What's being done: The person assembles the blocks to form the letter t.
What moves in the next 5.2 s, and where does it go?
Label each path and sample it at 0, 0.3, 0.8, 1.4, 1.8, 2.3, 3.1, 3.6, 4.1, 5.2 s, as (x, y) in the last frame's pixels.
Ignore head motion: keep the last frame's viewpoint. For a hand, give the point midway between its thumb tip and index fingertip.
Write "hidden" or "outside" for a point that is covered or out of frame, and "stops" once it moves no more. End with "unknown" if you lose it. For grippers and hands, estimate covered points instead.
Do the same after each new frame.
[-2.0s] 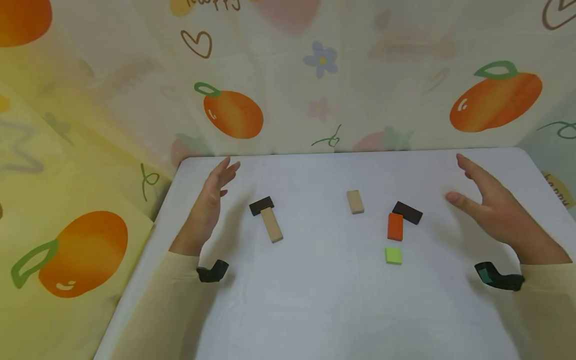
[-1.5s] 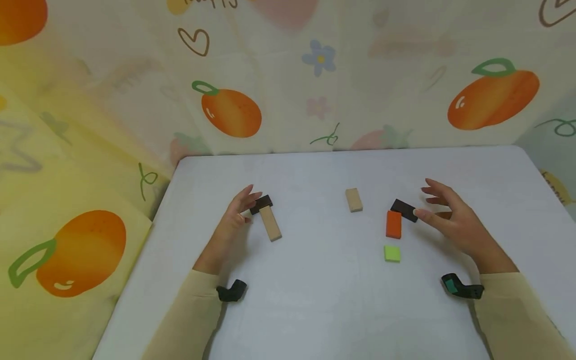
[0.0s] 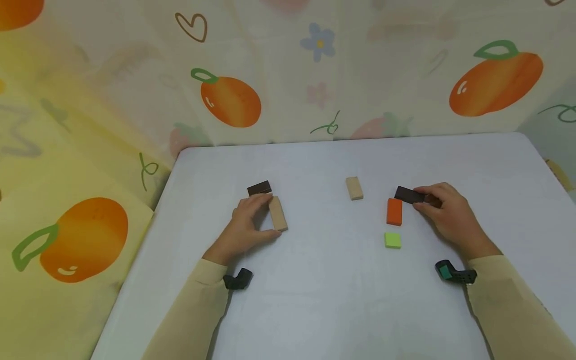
long light wooden block: (278, 214) (288, 215) (303, 218) (322, 223) (321, 223) (321, 220) stops
dark brown block: (409, 196) (410, 194) (399, 192) (345, 199) (330, 198) (341, 196) (335, 196) stops
left hand: (271, 214) (282, 216) (296, 218) (315, 221) (313, 222) (312, 219) (314, 217) (315, 217) (315, 217) (257, 170)
right hand: (409, 199) (410, 197) (399, 195) (346, 202) (329, 200) (340, 195) stops

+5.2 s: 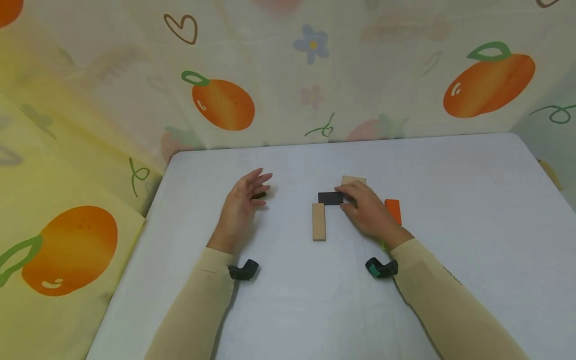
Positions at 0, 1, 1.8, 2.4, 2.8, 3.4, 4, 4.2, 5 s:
dark brown block: (257, 194) (254, 193) (254, 194) (276, 195) (288, 197) (300, 199) (304, 199) stops
left hand: (251, 174) (247, 189) (248, 193) (269, 196) (282, 198) (294, 198) (297, 198) stops

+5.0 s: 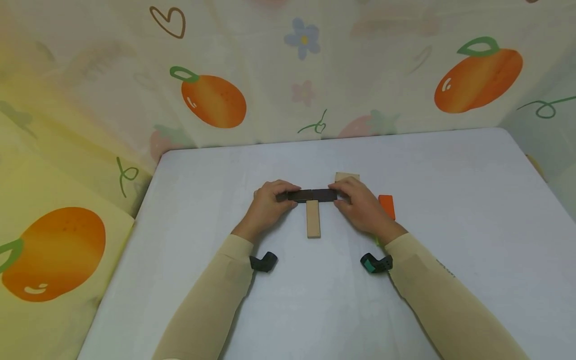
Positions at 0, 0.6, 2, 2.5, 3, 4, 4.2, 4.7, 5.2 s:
short light wooden block: (347, 177) (347, 177) (348, 178) (345, 180) (349, 180) (329, 172) (324, 174) (318, 176) (313, 178)
left hand: (294, 196) (297, 195) (310, 211) stops
right hand: (326, 194) (326, 193) (349, 177) (343, 178) (344, 181) (325, 172) (321, 172) (319, 171) (312, 174)

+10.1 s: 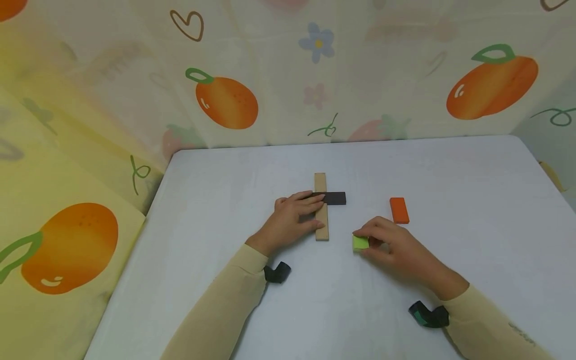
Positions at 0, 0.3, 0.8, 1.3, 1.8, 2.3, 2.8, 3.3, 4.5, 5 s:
lime green square block: (360, 243) (348, 248) (332, 249) stops
right hand: (351, 244) (339, 249) (323, 250) (328, 252) (328, 252) (328, 252) (327, 252) (330, 242) (413, 179) (404, 194)

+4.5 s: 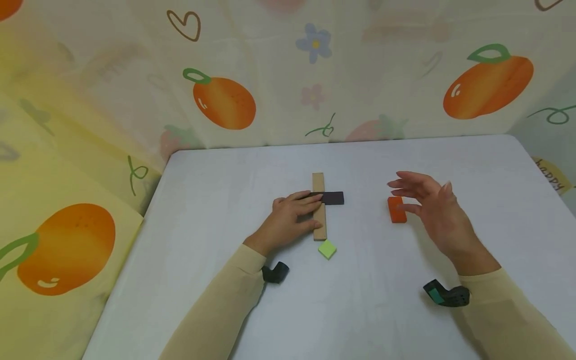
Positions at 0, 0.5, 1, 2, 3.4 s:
orange rectangular block: (397, 209) (397, 209) (396, 207) (383, 221) (354, 253)
right hand: (410, 177) (402, 193) (391, 206) (377, 223) (348, 252)

